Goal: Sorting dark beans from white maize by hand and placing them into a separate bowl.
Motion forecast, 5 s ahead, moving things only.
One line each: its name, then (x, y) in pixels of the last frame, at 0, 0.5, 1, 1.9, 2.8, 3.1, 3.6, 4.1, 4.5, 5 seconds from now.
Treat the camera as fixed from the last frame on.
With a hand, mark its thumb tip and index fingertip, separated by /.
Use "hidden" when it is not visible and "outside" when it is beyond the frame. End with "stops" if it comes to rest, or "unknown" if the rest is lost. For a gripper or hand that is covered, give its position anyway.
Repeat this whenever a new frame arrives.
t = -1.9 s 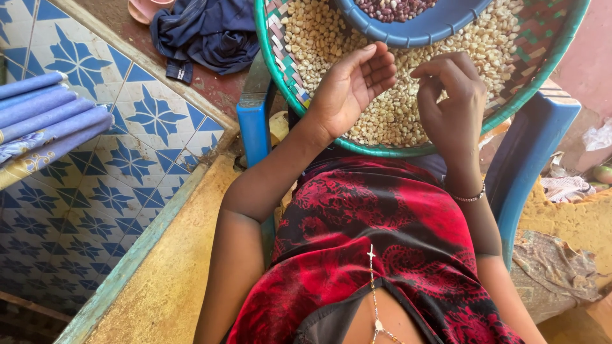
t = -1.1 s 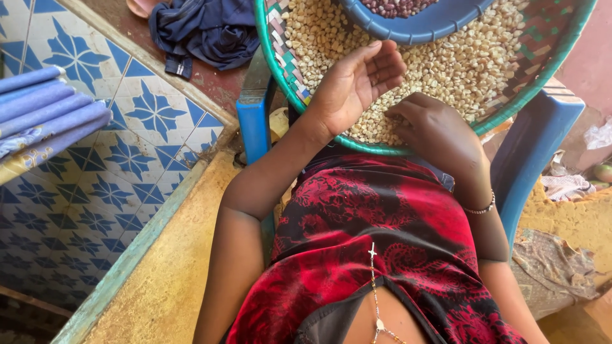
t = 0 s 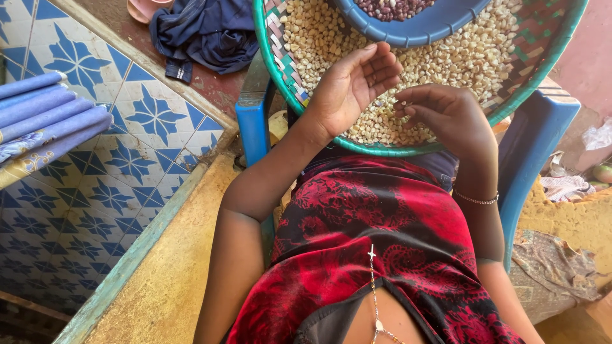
right hand: (403, 111)/(397, 97) (418, 90)/(412, 85) (429, 79)/(416, 78) (452, 88)/(447, 88) (465, 92)/(462, 89) (455, 99)/(447, 100) (453, 97)/(444, 92) (439, 94)/(437, 95) (438, 97)/(439, 96) (433, 105)/(429, 104)

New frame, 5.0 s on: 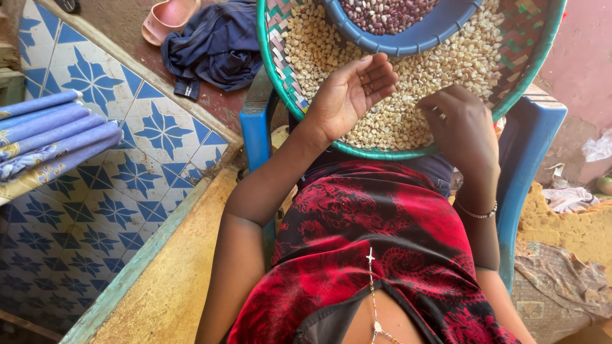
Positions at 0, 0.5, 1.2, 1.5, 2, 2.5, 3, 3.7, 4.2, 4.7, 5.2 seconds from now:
pinch of white maize kernels: hidden hidden hidden hidden hidden hidden (391, 106) (404, 88) (406, 88) hidden hidden
left hand: (367, 59)/(385, 59) (368, 59)/(384, 57) (353, 51)/(365, 52) (331, 44)/(342, 46) (331, 45)/(342, 47) (335, 45)/(346, 46) stops
right hand: (424, 109)/(420, 108) (408, 124)/(408, 127) (362, 130)/(366, 103) (394, 136)/(392, 136) (422, 101)/(416, 99) (378, 116)/(378, 112) (396, 109)/(390, 103) (401, 98)/(404, 69) (401, 93)/(413, 60) (381, 98)/(370, 89) (365, 106)/(366, 101)

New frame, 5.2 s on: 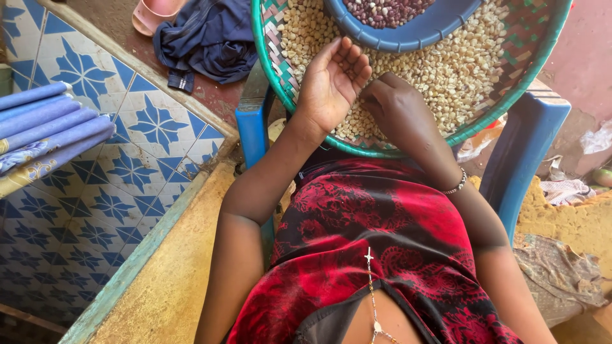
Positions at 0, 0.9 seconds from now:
right hand: (365, 103)/(367, 98) (414, 98)/(417, 57)

